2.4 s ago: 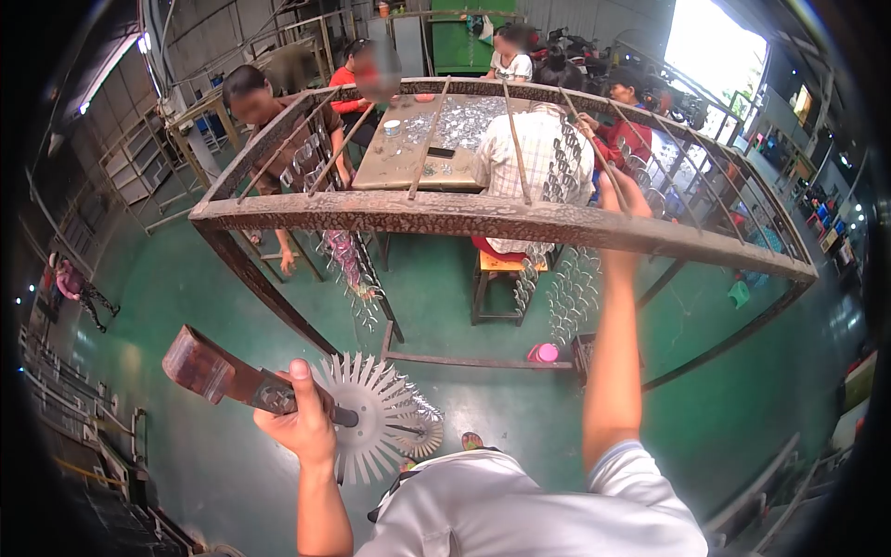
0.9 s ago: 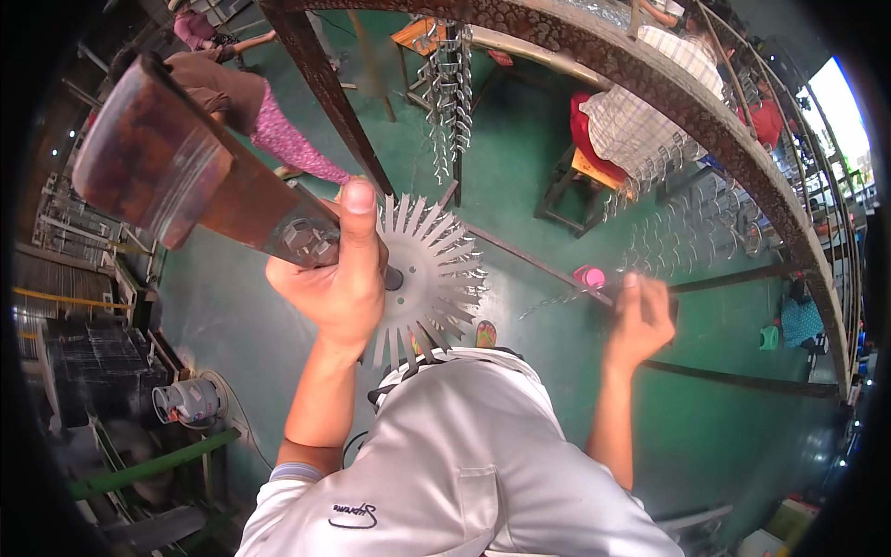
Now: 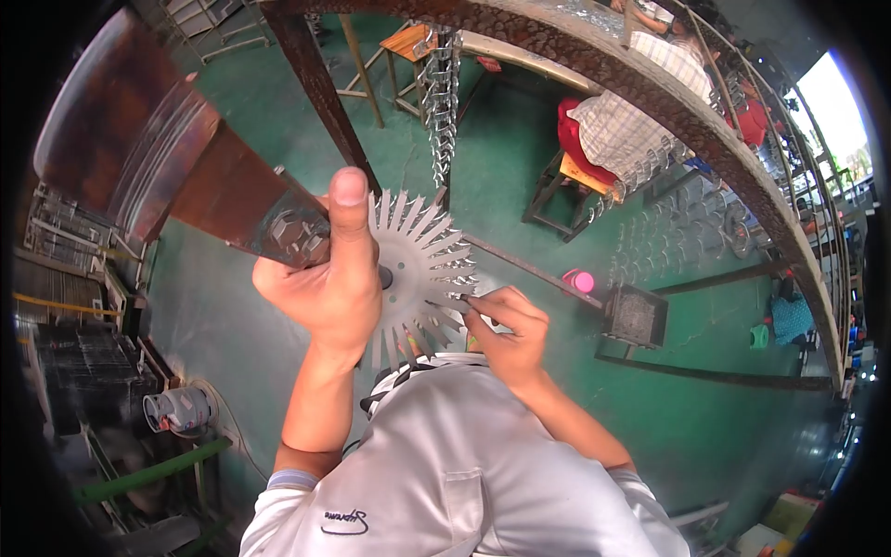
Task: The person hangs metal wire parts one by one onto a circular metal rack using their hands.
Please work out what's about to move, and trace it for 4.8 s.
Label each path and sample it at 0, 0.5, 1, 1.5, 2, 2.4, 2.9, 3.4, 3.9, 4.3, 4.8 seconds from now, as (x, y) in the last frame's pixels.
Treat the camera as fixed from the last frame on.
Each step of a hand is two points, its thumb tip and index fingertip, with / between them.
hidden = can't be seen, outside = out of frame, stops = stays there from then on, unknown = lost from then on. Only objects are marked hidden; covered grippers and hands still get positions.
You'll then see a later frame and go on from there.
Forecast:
circular spoked metal rack with hook handle: (387, 278) (413, 289) (411, 295) (401, 290) (351, 299) (345, 305) (382, 299) (375, 313) (384, 267) (383, 258) (398, 282)
string of metal wire parts: hidden hidden (711, 159) (703, 189) (568, 282) (480, 325) (472, 315) (449, 320) (470, 300) hidden hidden
left hand: (346, 176)/(352, 229) (333, 179)/(342, 247) (332, 189)/(342, 254) (333, 181)/(343, 244) (355, 173)/(356, 179) (359, 170)/(357, 187) (333, 177)/(342, 232) (339, 175)/(349, 235) (320, 150)/(340, 208) (333, 160)/(346, 220) (393, 222)/(355, 263)
right hand: (472, 314)/(471, 301) (713, 184)/(714, 179) (752, 96)/(751, 95) (751, 140)/(749, 144) (641, 248)/(640, 247) (570, 305)/(571, 302) (499, 326)/(504, 316) (466, 322)/(468, 311) (469, 306)/(477, 282) (377, 282)/(371, 249) (509, 248)/(510, 235)

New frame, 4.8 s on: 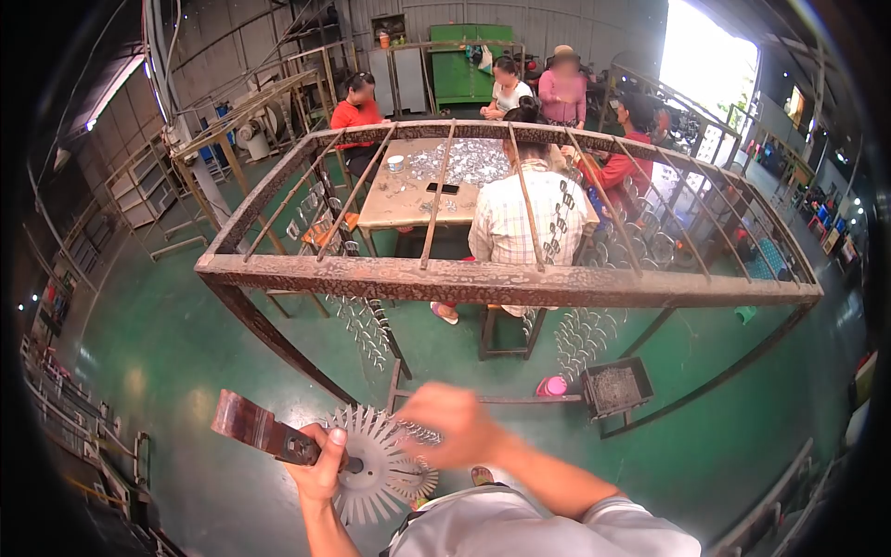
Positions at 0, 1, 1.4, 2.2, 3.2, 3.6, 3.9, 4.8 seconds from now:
circular spoked metal rack with hook handle: (354, 464) (349, 466) (346, 465) (339, 455) (337, 451) (348, 450) (348, 453) (338, 454)
string of metal wire parts: hidden (559, 240) (560, 236) (453, 431) (405, 444) hidden hidden hidden
string of metal wire parts: hidden hidden hidden hidden hidden (548, 238) (554, 222) (538, 286)
left hand: (336, 429)/(323, 458) (316, 423)/(312, 455) (312, 421)/(310, 454) (306, 414)/(312, 447) (297, 415)/(308, 441) (293, 408)/(306, 438) stops
right hand: (413, 423)/(411, 415) (586, 160)/(591, 157) (591, 166)/(588, 167) (494, 388)/(497, 383) (417, 453)/(411, 443) (572, 211)/(572, 211) (581, 157)/(581, 154) (563, 206)/(568, 202)

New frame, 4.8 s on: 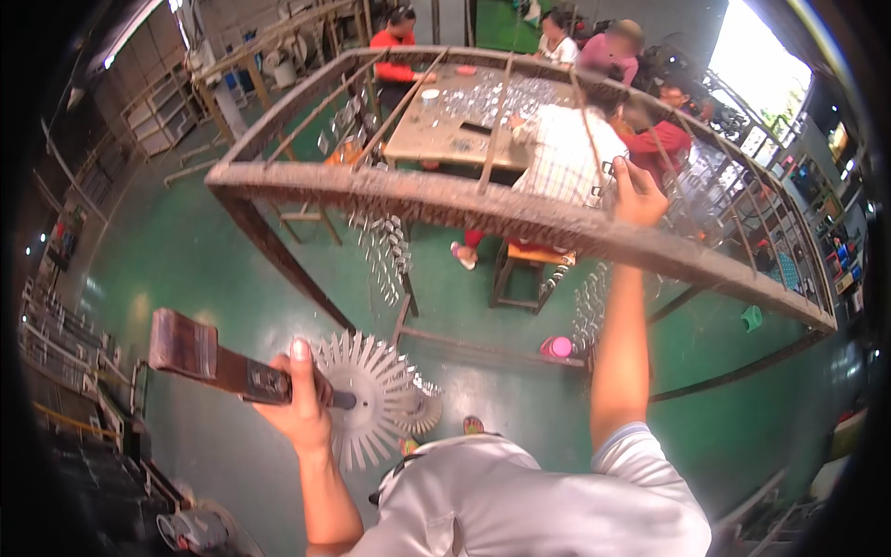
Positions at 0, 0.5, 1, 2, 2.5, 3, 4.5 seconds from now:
circular spoked metal rack with hook handle: (345, 400) (332, 400) (334, 402) (329, 395) (334, 397) (331, 404) (487, 385)
string of metal wire parts: (579, 240) (481, 363) (426, 399) (414, 391) hidden hidden hidden
left hand: (291, 342)/(305, 383) (293, 337)/(303, 383) (294, 337)/(307, 385) (291, 344)/(304, 380) (288, 351)/(302, 384) (254, 363)/(274, 392) (432, 342)/(441, 363)
right hand: (619, 162)/(623, 160) (525, 319)/(529, 312) (438, 399)/(437, 390) (423, 399)/(420, 384) (378, 177)/(381, 163) (573, 239)/(580, 232) (651, 323)/(655, 319)

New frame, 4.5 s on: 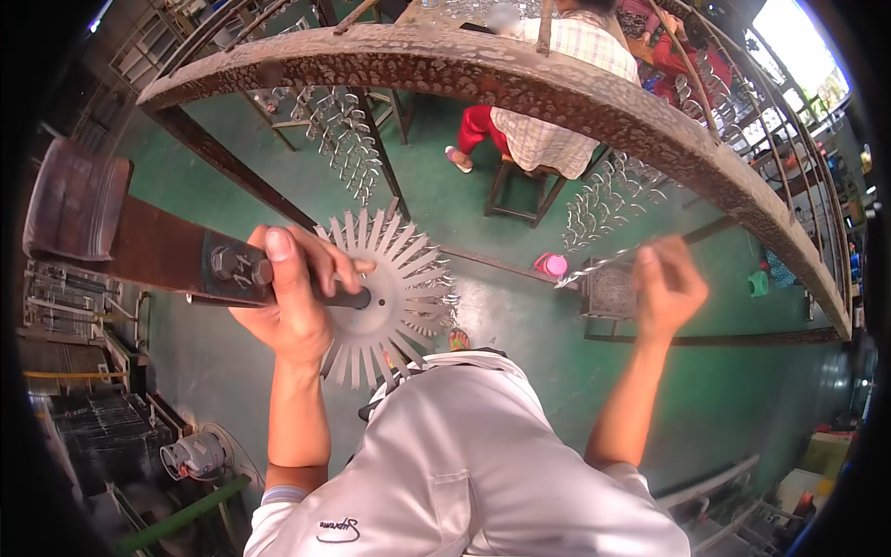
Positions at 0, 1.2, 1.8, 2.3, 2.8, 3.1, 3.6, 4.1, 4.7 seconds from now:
circular spoked metal rack with hook handle: (361, 298) (380, 339) (387, 332) (401, 329) (397, 310) (394, 306) (389, 296) (373, 306) (367, 310)
string of metal wire parts: (593, 267) (462, 316) hidden hidden hidden hidden hidden hidden hidden
string of metal wire parts: hidden hidden hidden (707, 161) (702, 173) (636, 243) (533, 301) (467, 302) hidden
left hand: (271, 234)/(305, 263) (287, 248)/(317, 288) (270, 253)/(304, 295) (307, 231)/(333, 281) (338, 235)/(319, 276) (338, 209)/(328, 263) (329, 196)/(346, 245) (309, 222)/(315, 276) (287, 233)/(299, 277)
right hand: (643, 249)/(648, 245) (477, 325)/(479, 316) (597, 275)/(605, 259) (757, 131)/(746, 122) (760, 138)/(756, 131) (706, 212)/(705, 210) (563, 287)/(570, 281) (481, 304)/(486, 295) (504, 291)/(508, 277)

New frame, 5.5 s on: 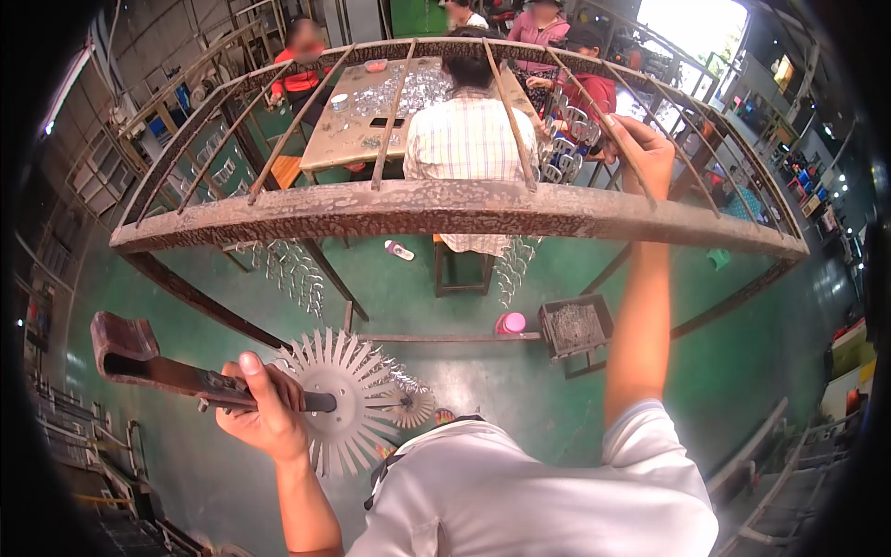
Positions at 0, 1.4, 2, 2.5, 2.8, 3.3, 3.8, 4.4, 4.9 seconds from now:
circular spoked metal rack with hook handle: (326, 402) (329, 402) (324, 409) (341, 414) (340, 411) (338, 404) (338, 398) (328, 399) (336, 399)
string of metal wire parts: (568, 174) (415, 389) (402, 389) hidden hidden hidden hidden hidden hidden
string of metal wire parts: hidden hidden hidden hidden (569, 168) (559, 239) (497, 347) (415, 391) (414, 384)
left hand: (241, 356)/(264, 387) (268, 350)/(280, 390) (267, 357)/(279, 396) (261, 361)/(275, 400) (259, 358)/(274, 401) (262, 352)/(274, 392) (278, 338)/(288, 382) (276, 343)/(287, 387) (279, 352)/(286, 387)
right hand: (609, 123)/(603, 118) (427, 387)/(427, 379) (415, 396)/(409, 382) (603, 136)/(598, 131) (600, 117)/(592, 112) (605, 169)/(609, 163) (529, 309)/(530, 305) (430, 392)/(429, 384) (426, 396)/(422, 382)

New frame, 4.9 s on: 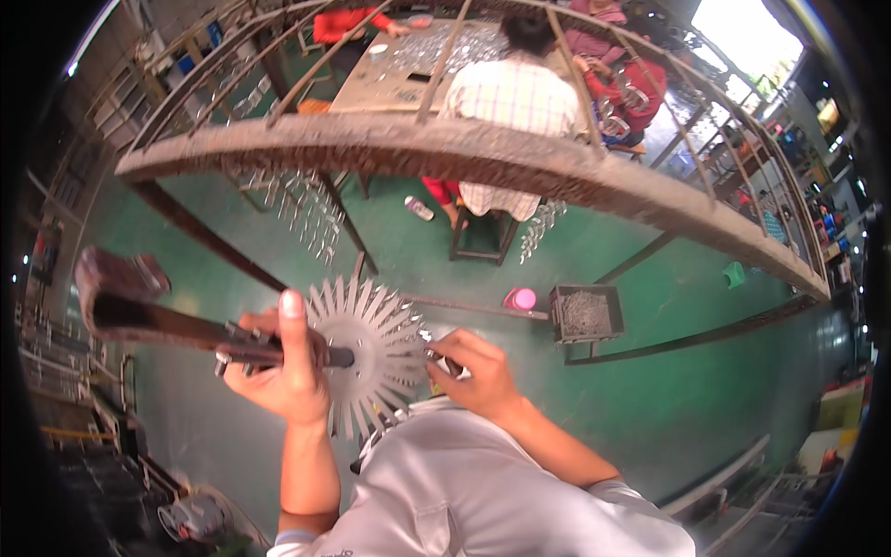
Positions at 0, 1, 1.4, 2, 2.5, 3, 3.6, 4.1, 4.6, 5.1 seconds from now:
circular spoked metal rack with hook handle: (343, 356) (344, 367) (343, 363) (350, 362) (349, 366) (353, 364) (344, 381) (348, 381) (342, 383) (332, 368)
string of metal wire parts: hidden (615, 148) (600, 201) (515, 327) (435, 365) (431, 354) hidden hidden hidden hidden
string of metal wire parts: hidden hidden (546, 217) (546, 217) (546, 217) (546, 217) (546, 217) (546, 217) (595, 133) (568, 197)
left hand: (284, 296)/(287, 337) (281, 295)/(289, 336) (279, 295)/(289, 338) (291, 297)/(295, 336) (292, 295)/(301, 341) (288, 298)/(293, 339) (291, 307)/(305, 346) (318, 338)/(300, 377) (316, 344)/(302, 382) (299, 331)/(286, 351)
right hand: (435, 363)/(434, 347) (661, 95)/(652, 90) (655, 145)/(652, 144) (544, 296)/(551, 288) (448, 372)/(450, 363) (440, 375)/(439, 363) (344, 379)/(336, 362) (524, 229)/(525, 217) (635, 74)/(632, 70) (628, 134)/(632, 130)

